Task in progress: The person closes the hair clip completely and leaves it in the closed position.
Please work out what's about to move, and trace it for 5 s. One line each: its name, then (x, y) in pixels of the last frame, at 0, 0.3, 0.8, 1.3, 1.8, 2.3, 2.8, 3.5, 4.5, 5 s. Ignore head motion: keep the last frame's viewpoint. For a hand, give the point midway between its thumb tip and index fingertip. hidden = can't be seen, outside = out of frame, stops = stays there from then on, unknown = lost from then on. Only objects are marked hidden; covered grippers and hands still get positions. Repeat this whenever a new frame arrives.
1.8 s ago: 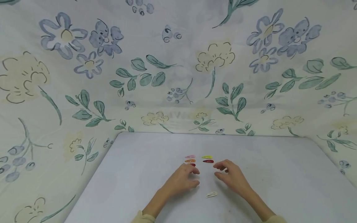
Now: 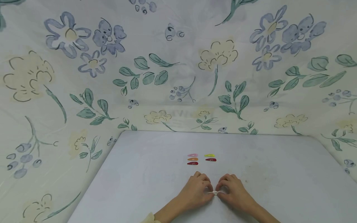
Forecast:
cream-white snap hair clip: (215, 193) (214, 192) (215, 188) (214, 182) (213, 171) (212, 162) (211, 157) stops
left hand: (203, 191) (203, 191) (202, 187) (202, 179) (201, 170) (200, 160) (199, 155) stops
right hand: (208, 191) (208, 191) (209, 187) (207, 181) (206, 170) (206, 161) (205, 155) (203, 153) stops

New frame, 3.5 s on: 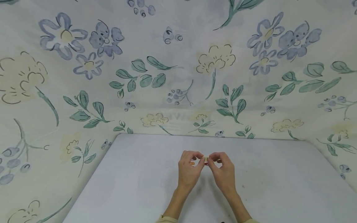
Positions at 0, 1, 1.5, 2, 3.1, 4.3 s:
cream-white snap hair clip: (206, 159) (205, 160) (205, 160) (205, 159) (207, 161) (208, 169)
left hand: (194, 156) (193, 157) (194, 157) (193, 157) (195, 160) (194, 168)
right hand: (200, 157) (199, 157) (199, 158) (196, 158) (201, 162) (202, 170)

